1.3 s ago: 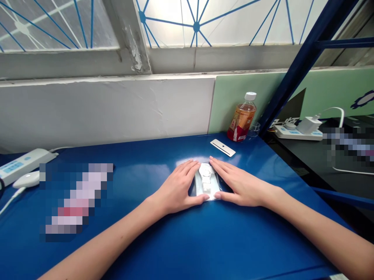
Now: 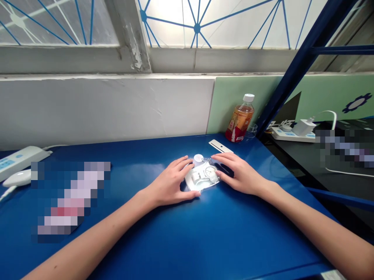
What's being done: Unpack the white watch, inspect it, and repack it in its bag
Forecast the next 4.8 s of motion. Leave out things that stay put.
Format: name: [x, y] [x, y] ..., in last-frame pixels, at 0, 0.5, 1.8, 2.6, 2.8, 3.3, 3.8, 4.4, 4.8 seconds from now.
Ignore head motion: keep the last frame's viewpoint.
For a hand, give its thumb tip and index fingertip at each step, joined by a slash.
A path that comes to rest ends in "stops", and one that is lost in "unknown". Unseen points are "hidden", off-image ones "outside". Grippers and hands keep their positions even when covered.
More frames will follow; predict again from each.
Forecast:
left hand: [199, 196]/[198, 165] [195, 192]/[197, 164] [196, 192]/[195, 165] [193, 182]/[193, 170] [189, 178]/[193, 161] [196, 191]/[196, 168] [196, 201]/[194, 167] [195, 197]/[194, 168] [196, 196]/[195, 167]
right hand: [218, 173]/[211, 160] [216, 184]/[208, 162] [216, 187]/[209, 161] [218, 182]/[207, 173] [220, 173]/[213, 168] [217, 170]/[209, 165] [217, 194]/[208, 165] [218, 200]/[209, 166] [216, 198]/[208, 166]

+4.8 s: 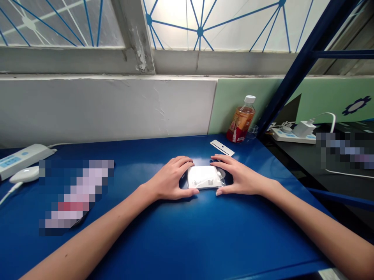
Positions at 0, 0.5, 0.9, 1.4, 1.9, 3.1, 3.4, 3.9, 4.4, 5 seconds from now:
white wristwatch: hidden hidden hidden hidden hidden [216, 171] [217, 174] [226, 165] [227, 157] [228, 150]
left hand: [198, 194]/[197, 166] [204, 190]/[205, 166] [203, 189]/[205, 167] [202, 189]/[204, 167] [196, 187]/[198, 165] [201, 184]/[199, 166] [203, 190]/[200, 166] [204, 186]/[199, 166] [204, 188]/[200, 166] [208, 192]/[205, 164]
right hand: [218, 196]/[210, 165] [212, 181]/[208, 166] [217, 175]/[205, 171] [219, 175]/[206, 170] [219, 174]/[214, 174] [223, 177]/[217, 169] [217, 183]/[209, 171] [225, 169]/[223, 165] [224, 156]/[221, 159] [227, 136]/[217, 135]

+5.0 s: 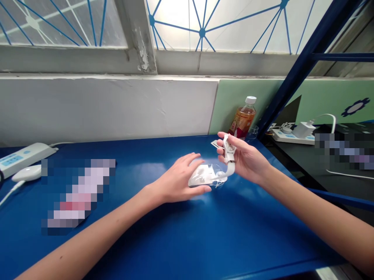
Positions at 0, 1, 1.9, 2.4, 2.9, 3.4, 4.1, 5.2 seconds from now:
white wristwatch: [228, 150] [201, 146] [203, 147] [201, 148] [201, 148] [202, 149] [207, 151] [202, 148]
clear plastic bag with white insert: [206, 177] [200, 169] stops
left hand: [209, 191]/[206, 163] [205, 161]/[217, 173] [207, 163]/[218, 173] [206, 165]/[221, 178] [206, 166]/[220, 176] [208, 167]/[219, 173] [208, 168]/[219, 176] [205, 168]/[215, 173]
right hand: [228, 136]/[218, 135] [200, 134]/[185, 137] [197, 139]/[184, 144] [201, 134]/[183, 144] [200, 135]/[185, 141] [200, 136]/[186, 142] [208, 137]/[190, 142] [214, 131]/[191, 143]

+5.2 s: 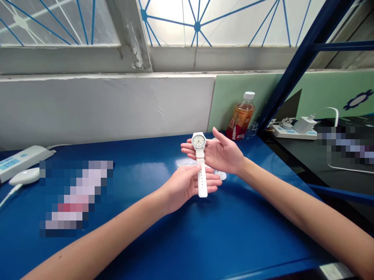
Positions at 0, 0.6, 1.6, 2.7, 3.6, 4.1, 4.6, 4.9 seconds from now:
white wristwatch: [199, 146] [200, 147] [202, 147] [203, 150] [204, 150] [204, 150] [205, 150] [214, 135]
left hand: [203, 167]/[214, 172] [202, 165]/[207, 171] [210, 167]/[219, 171] [211, 172]/[221, 172] [210, 171]/[223, 176] [209, 171]/[221, 173] [210, 171]/[221, 172] [188, 149]/[216, 165]
right hand: [212, 128]/[188, 142] [206, 138]/[188, 140] [200, 144]/[190, 139] [204, 138]/[189, 142] [214, 125]/[191, 142] [216, 124]/[190, 141] [208, 137]/[191, 139] [222, 118]/[215, 121]

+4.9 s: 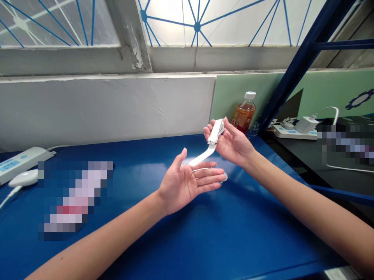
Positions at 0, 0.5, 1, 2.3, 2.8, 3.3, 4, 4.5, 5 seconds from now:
white wristwatch: [215, 135] [210, 148] [206, 155] [203, 155] [204, 155] [190, 141] [219, 162] [215, 164] [212, 167]
left hand: [188, 150]/[218, 166] [208, 161]/[216, 163] [212, 164]/[219, 172] [207, 164]/[223, 181] [207, 163]/[222, 181] [194, 153]/[194, 162] [209, 188]/[206, 168] [202, 180]/[201, 162] [202, 183]/[203, 164]
right hand: [222, 118]/[215, 121] [210, 131]/[201, 143] [201, 142]/[195, 150] [221, 123]/[190, 144] [223, 121]/[191, 142] [203, 133]/[196, 138] [226, 158]/[222, 159] [222, 158]/[220, 161] [218, 169]/[212, 167]

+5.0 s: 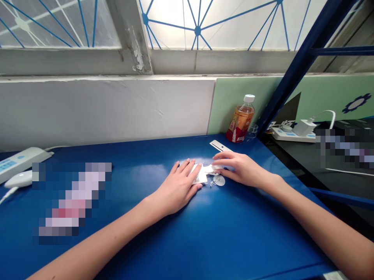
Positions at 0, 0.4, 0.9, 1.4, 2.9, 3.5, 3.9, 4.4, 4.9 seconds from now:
white wristwatch: [212, 169] [204, 173] hidden hidden hidden hidden hidden hidden hidden
left hand: [201, 185]/[203, 166] [201, 185]/[204, 168] [202, 185]/[202, 168] [200, 182]/[200, 168] [202, 185]/[200, 168] [200, 184]/[200, 168] [201, 184]/[201, 168] [202, 185]/[205, 168] [189, 170]/[192, 154]
right hand: [217, 171]/[211, 169] [213, 176]/[206, 177] [217, 182]/[204, 169] [205, 190]/[205, 158] [209, 184]/[199, 172] [202, 193]/[198, 171] [203, 193]/[200, 171] [215, 170]/[205, 165] [222, 158]/[219, 158]

